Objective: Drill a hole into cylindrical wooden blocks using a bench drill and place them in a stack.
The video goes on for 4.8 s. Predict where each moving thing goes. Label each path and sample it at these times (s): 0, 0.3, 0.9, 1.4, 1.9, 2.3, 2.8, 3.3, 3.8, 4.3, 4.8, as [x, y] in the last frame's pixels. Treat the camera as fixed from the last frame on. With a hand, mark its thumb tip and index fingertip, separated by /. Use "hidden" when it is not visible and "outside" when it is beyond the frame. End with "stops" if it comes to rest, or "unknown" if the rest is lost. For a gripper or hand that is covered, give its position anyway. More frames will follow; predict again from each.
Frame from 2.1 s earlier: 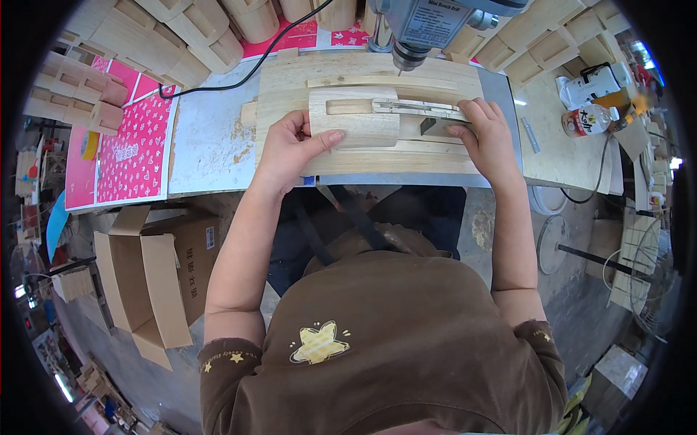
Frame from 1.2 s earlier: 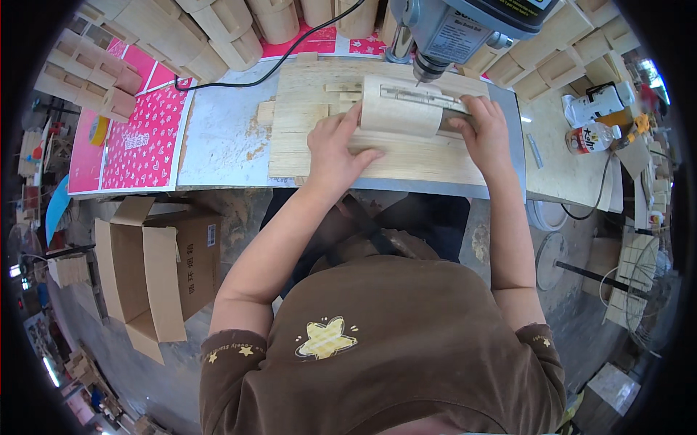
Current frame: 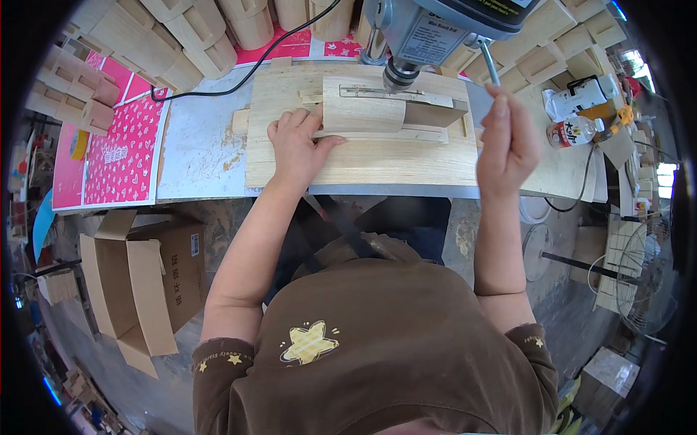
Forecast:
slotted cylindrical wooden block: [364, 105] [364, 105] [391, 106] [393, 107] [392, 105] [388, 109] [271, 153] [349, 150] [383, 117] [363, 105] [362, 105]
wooden drilling jig with guide arm: [427, 114] [427, 115] [450, 117] [441, 117] [453, 118] [439, 119] [414, 146] [414, 155] [434, 129] [423, 116] [427, 115]
bench drill feed lever: [490, 65] [478, 71] [528, 14] [478, 72] hidden hidden hidden hidden hidden hidden [533, 25]
left hand: [340, 142]/[327, 109] [341, 142]/[327, 109] [365, 142]/[354, 105] [366, 141]/[355, 105] [367, 139]/[356, 105] [365, 141]/[352, 116] [246, 153]/[245, 158] [318, 137]/[315, 153] [358, 164]/[341, 117] [336, 144]/[326, 111] [334, 144]/[324, 111]
right hand: [491, 100]/[483, 95] [459, 103]/[455, 102] outside [459, 105]/[453, 101] outside [446, 107]/[456, 90] [440, 140]/[450, 123] [429, 153]/[437, 130] [434, 128]/[442, 107] [440, 99]/[455, 76] outside

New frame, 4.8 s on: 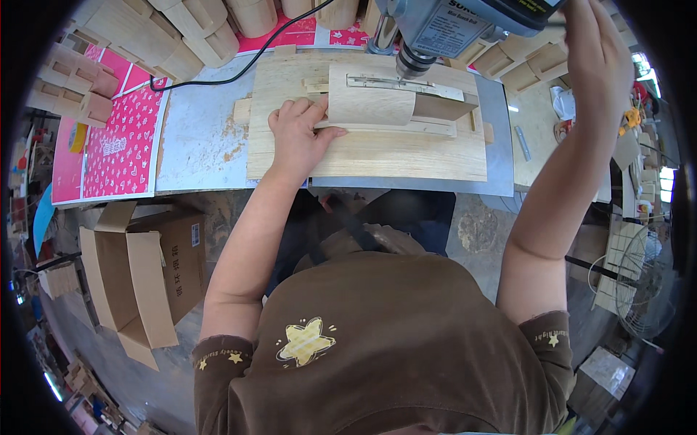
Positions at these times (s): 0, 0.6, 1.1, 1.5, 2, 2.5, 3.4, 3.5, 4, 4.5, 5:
slotted cylindrical wooden block: [371, 95] [374, 97] [404, 100] [403, 102] [400, 101] [408, 99] [119, 159] [120, 162] [93, 146] [55, 101] [46, 105]
wooden drilling jig with guide arm: [438, 108] [439, 111] [465, 114] [464, 113] [462, 112] [469, 114] [402, 153] [401, 152] [409, 158] [417, 162] [410, 161]
bench drill feed lever: [553, 24] [505, 70] [505, 69] [505, 69] [524, 60] hidden hidden hidden hidden hidden hidden
left hand: [341, 134]/[332, 99] [342, 133]/[334, 106] [370, 136]/[363, 100] [369, 137]/[363, 102] [368, 137]/[362, 101] [379, 133]/[367, 101] [152, 148]/[130, 141] [152, 154]/[125, 149] [137, 138]/[116, 144] [84, 92]/[68, 108] [75, 82]/[51, 114]
right hand: outside [500, 96]/[495, 85] unknown

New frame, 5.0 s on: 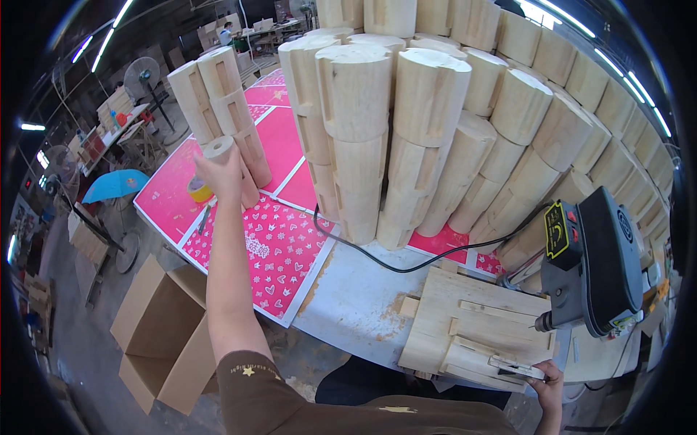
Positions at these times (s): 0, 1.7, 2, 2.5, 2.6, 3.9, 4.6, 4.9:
slotted cylindrical wooden block: [222, 159] [263, 161] stops
slotted cylindrical wooden block: hidden [460, 361] [457, 361] [482, 342] [479, 344] [494, 319] stops
wooden drilling jig with guide arm: [499, 368] [505, 355] [500, 353] [523, 330] [520, 329] [530, 331] stops
bench drill feed lever: hidden hidden hidden hidden hidden hidden [612, 301] [586, 319]
left hand: [237, 148]/[197, 150] [446, 367]/[485, 325] [434, 374]/[460, 341] [470, 367]/[484, 331] [471, 366]/[479, 327] [465, 341]/[471, 316] stops
right hand: [526, 382]/[531, 372] [525, 360]/[529, 346] [524, 352]/[526, 340] [523, 347]/[528, 330] [524, 344]/[528, 328] [531, 332]/[540, 313] [630, 288]/[621, 283] [574, 341]/[572, 338]

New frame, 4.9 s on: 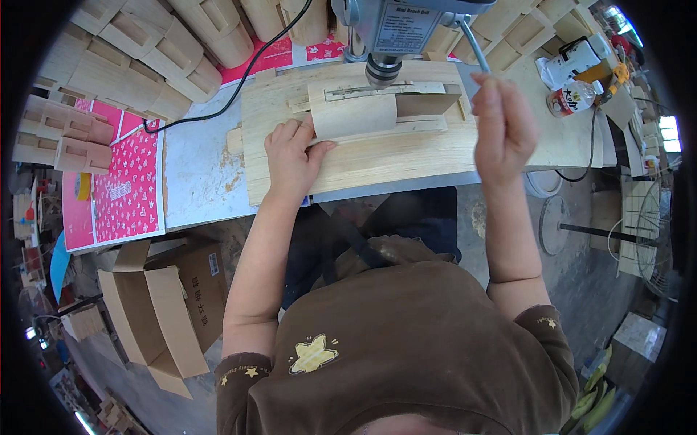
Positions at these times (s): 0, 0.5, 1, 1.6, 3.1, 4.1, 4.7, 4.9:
slotted cylindrical wooden block: [353, 110] [358, 108] [380, 105] [382, 104] [367, 137] [353, 107] stops
wooden drilling jig with guide arm: [420, 105] [425, 105] [443, 105] [445, 104] [425, 138] [421, 105] stops
bench drill feed lever: [475, 47] [500, 11] [475, 37] hidden hidden hidden [466, 52] [472, 48]
left hand: [332, 146]/[317, 117] [336, 144]/[324, 115] [354, 142]/[342, 110] [358, 141]/[345, 112] [340, 136]/[332, 147] [339, 147]/[320, 117] [336, 144]/[323, 127] [333, 146]/[320, 129]
right hand: [473, 85]/[469, 83] outside [497, 55]/[478, 57] outside [430, 136]/[431, 116] unknown

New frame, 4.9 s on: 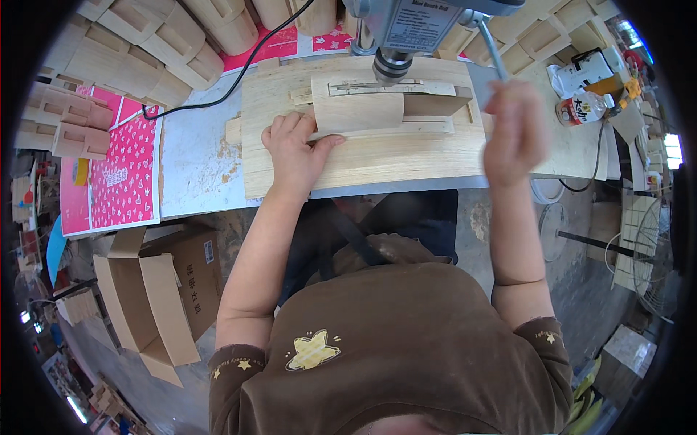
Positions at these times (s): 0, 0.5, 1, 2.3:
slotted cylindrical wooden block: [358, 103] [392, 99] [392, 101] [269, 148]
wooden drilling jig with guide arm: [428, 105] [458, 105] [446, 107] [406, 143]
left hand: [336, 140]/[324, 122] [368, 137]/[352, 109] [370, 138]/[354, 107] [244, 182]/[232, 159]
right hand: [500, 84]/[491, 76] outside [462, 91]/[458, 84] [450, 143]/[446, 124]

